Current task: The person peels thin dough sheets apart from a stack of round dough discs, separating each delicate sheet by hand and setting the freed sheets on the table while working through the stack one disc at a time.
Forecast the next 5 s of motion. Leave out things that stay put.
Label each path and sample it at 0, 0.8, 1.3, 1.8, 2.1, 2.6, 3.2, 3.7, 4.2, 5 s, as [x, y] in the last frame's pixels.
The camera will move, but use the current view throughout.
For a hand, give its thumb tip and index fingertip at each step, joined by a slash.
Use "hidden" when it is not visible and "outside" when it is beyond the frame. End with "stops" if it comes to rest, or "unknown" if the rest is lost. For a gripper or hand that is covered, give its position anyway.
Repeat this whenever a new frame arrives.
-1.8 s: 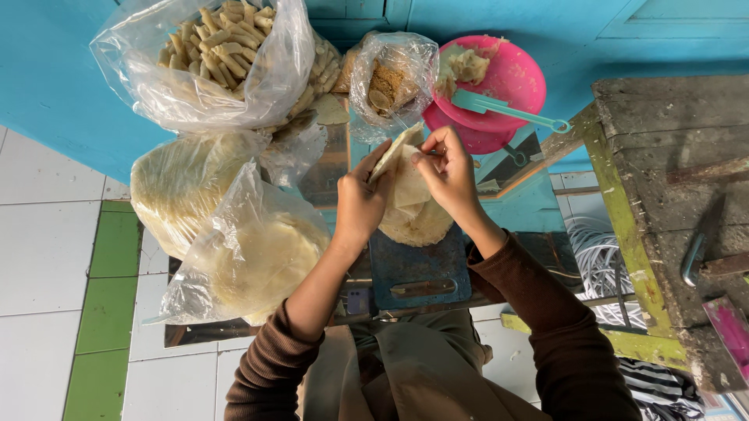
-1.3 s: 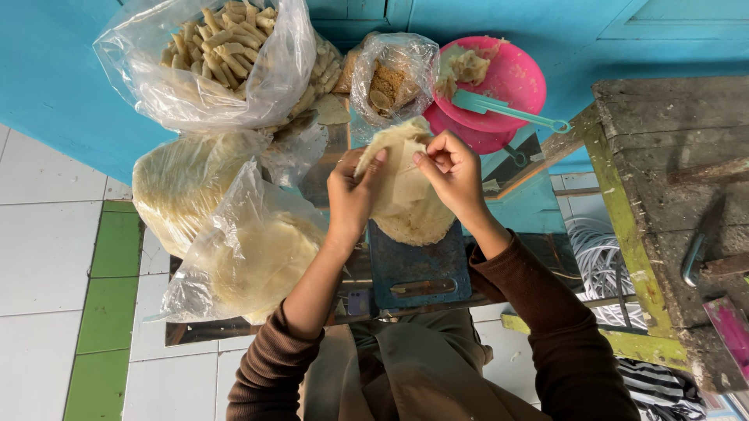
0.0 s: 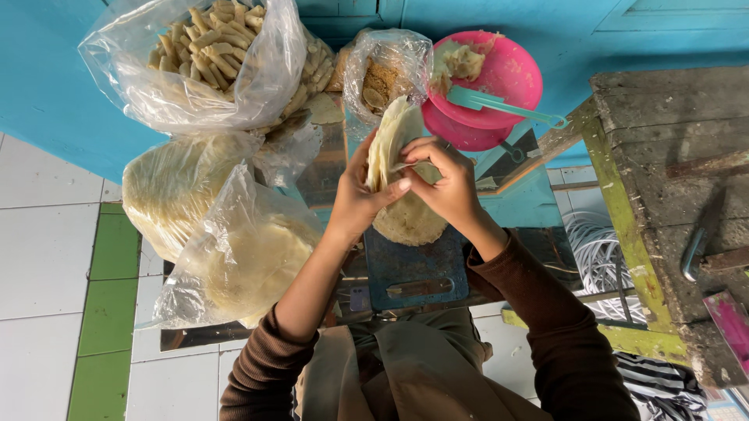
stack of round dough sheets: [390, 143] [384, 144] [384, 150] [377, 155] [366, 165] [312, 141] [328, 148] stops
thin round dough sheet: [412, 167] [412, 168] [406, 177] [413, 165] [423, 157] [412, 198] [407, 202] [405, 203] [405, 204] [404, 198]
left hand: [402, 185]/[380, 138] [375, 161]/[382, 147] [387, 166]/[390, 154] [371, 159]/[381, 154] [336, 145]/[351, 135] [264, 141]/[275, 125] [282, 139]/[294, 125] [285, 140]/[296, 127] [287, 140]/[298, 126] [292, 141]/[302, 128]
right hand: [406, 169]/[412, 163] [411, 161]/[425, 160] [413, 161]/[417, 157] [417, 139]/[423, 143] [443, 114]/[439, 116] [433, 146]/[433, 139] [417, 181]/[423, 165] [402, 181]/[414, 172] [404, 183]/[406, 176] [403, 246]/[403, 233]

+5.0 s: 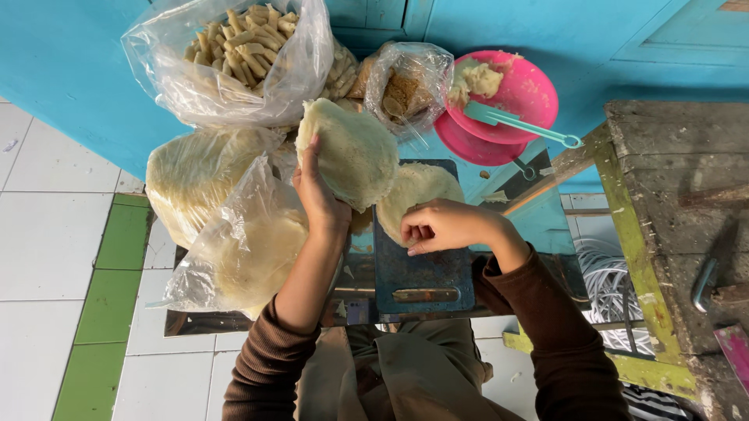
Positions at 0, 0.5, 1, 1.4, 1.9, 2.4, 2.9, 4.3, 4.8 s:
stack of round dough sheets: [350, 152] [366, 151] [408, 160] [410, 166] [398, 161] [393, 156] stops
thin round dough sheet: [418, 202] [427, 223] stops
left hand: [312, 141]/[322, 130] [324, 138]/[342, 124] [368, 160]/[408, 154] [387, 172]/[421, 166] [371, 159]/[398, 152] [387, 169]/[390, 145] [390, 184]/[387, 147] [389, 183]/[386, 151] [404, 193]/[393, 148]
right hand: [411, 254]/[412, 241] [427, 163]/[427, 156] [410, 182]/[408, 174] [414, 183]/[416, 178] [405, 195]/[407, 189] [401, 198]/[405, 187] [405, 192]/[402, 184] [400, 202]/[404, 192] [412, 184]/[411, 177]

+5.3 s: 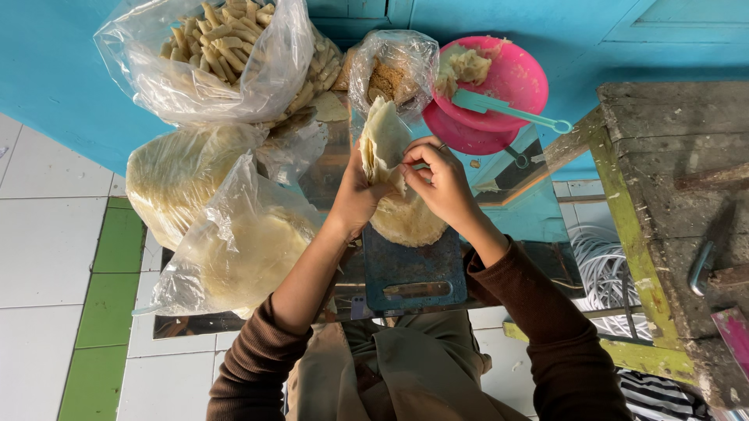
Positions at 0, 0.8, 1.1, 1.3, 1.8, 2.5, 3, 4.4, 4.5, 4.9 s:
stack of round dough sheets: [383, 143] [394, 144] [384, 141] [385, 147] [396, 158] [399, 178] [399, 158] stops
thin round dough sheet: hidden hidden [408, 172] [406, 179] [402, 192] [407, 193] [411, 195] [408, 182] [408, 182] [411, 165]
left hand: [399, 183]/[381, 125] [389, 179]/[387, 129] [386, 160]/[380, 124] [384, 156]/[386, 139] [400, 175]/[390, 161] [360, 147]/[392, 149] [403, 178]/[394, 139] [391, 164]/[386, 156] stops
right hand: [400, 167]/[404, 163] [394, 174]/[407, 160] [418, 151]/[426, 154] [411, 154]/[424, 143] [398, 176]/[418, 167] [412, 158]/[416, 134] [413, 175]/[424, 171] [418, 165]/[426, 162] [419, 164]/[429, 162] [422, 165]/[434, 146]

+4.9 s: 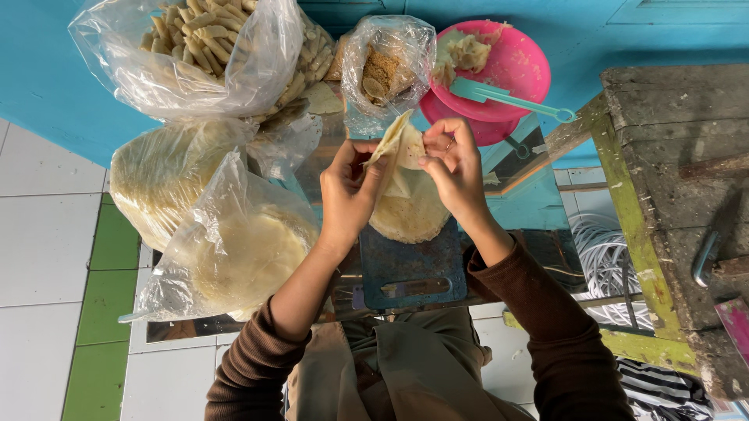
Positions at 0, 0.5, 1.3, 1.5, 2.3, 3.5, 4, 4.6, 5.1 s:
stack of round dough sheets: [391, 149] [402, 130] [394, 144] [396, 151] [404, 146] stops
thin round dough sheet: [408, 158] [411, 150] [410, 175] [413, 171] [403, 186] hidden hidden hidden [406, 183]
left hand: [382, 159]/[380, 148] [406, 177]/[389, 141] [384, 160]/[386, 144] [377, 159]/[382, 147] [399, 165]/[396, 140] [394, 173]/[390, 132] [393, 169]/[393, 137] [396, 167]/[396, 139] [392, 159]/[389, 151]
right hand: [419, 158]/[432, 138] [408, 163]/[415, 160] [408, 155]/[418, 153] [416, 147]/[429, 147] [406, 166]/[415, 155] [412, 155]/[425, 151] [406, 157]/[410, 147] [403, 158]/[415, 150] [409, 160]/[421, 164]

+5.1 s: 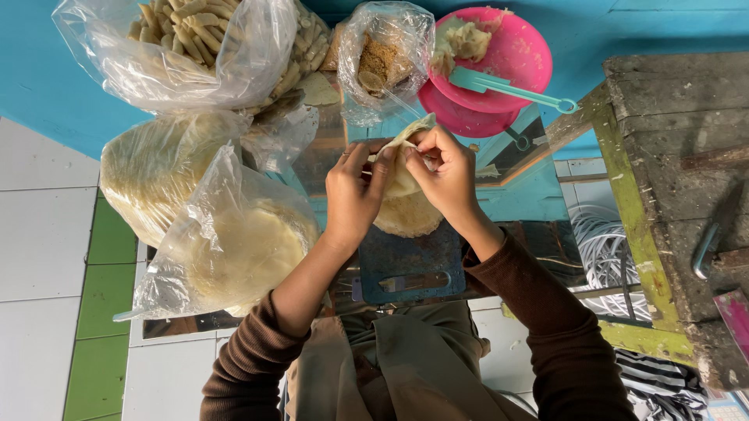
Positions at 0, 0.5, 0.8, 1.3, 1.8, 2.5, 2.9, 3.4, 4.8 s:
stack of round dough sheets: [401, 143] [396, 148] [389, 150] [374, 147] [347, 128] [310, 120] [319, 124] [353, 129] [396, 137]
thin round dough sheet: [405, 175] [404, 177] [408, 169] [402, 152] [416, 135] [412, 203] [402, 190] [406, 201] [406, 201]
left hand: [390, 151]/[387, 143] [393, 153]/[386, 142] [378, 149]/[370, 144] [350, 132]/[361, 138] [307, 137]/[321, 123] [262, 143]/[265, 127] [270, 142]/[275, 123] [305, 134]/[321, 112] [382, 167]/[389, 144]
right hand: [408, 152]/[420, 156] [407, 154]/[408, 142] [417, 148]/[412, 141] [413, 141]/[416, 143] [464, 110]/[465, 122] [416, 151]/[410, 140] [406, 148]/[410, 143] [439, 117]/[442, 105] [407, 158]/[418, 142]

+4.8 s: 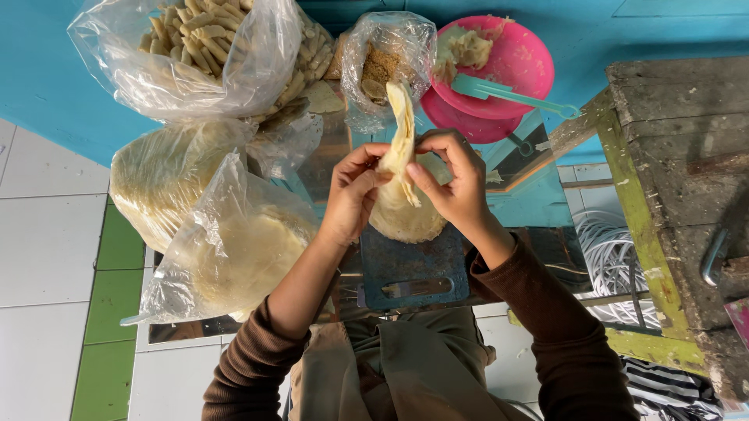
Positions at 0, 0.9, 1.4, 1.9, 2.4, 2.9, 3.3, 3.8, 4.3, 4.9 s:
stack of round dough sheets: [399, 143] [394, 151] [395, 156] [389, 149] [399, 145] [401, 152] [397, 154] [399, 161] [411, 150] [424, 145]
left hand: [385, 173]/[392, 150] [392, 170]/[393, 165] [401, 176]/[399, 170] [379, 163]/[379, 157] [375, 170]/[368, 146] [402, 177]/[402, 152] [377, 161]/[385, 154] [383, 161]/[394, 153] [409, 180]/[395, 138] [409, 188]/[403, 156]
right hand: [410, 163]/[421, 147] [405, 172]/[418, 159] [415, 166]/[421, 162] [425, 152]/[425, 151] [413, 159]/[428, 170] [422, 159]/[433, 142] [435, 151]/[446, 136] [428, 159]/[435, 158] [412, 169]/[419, 161] [422, 162]/[433, 142]

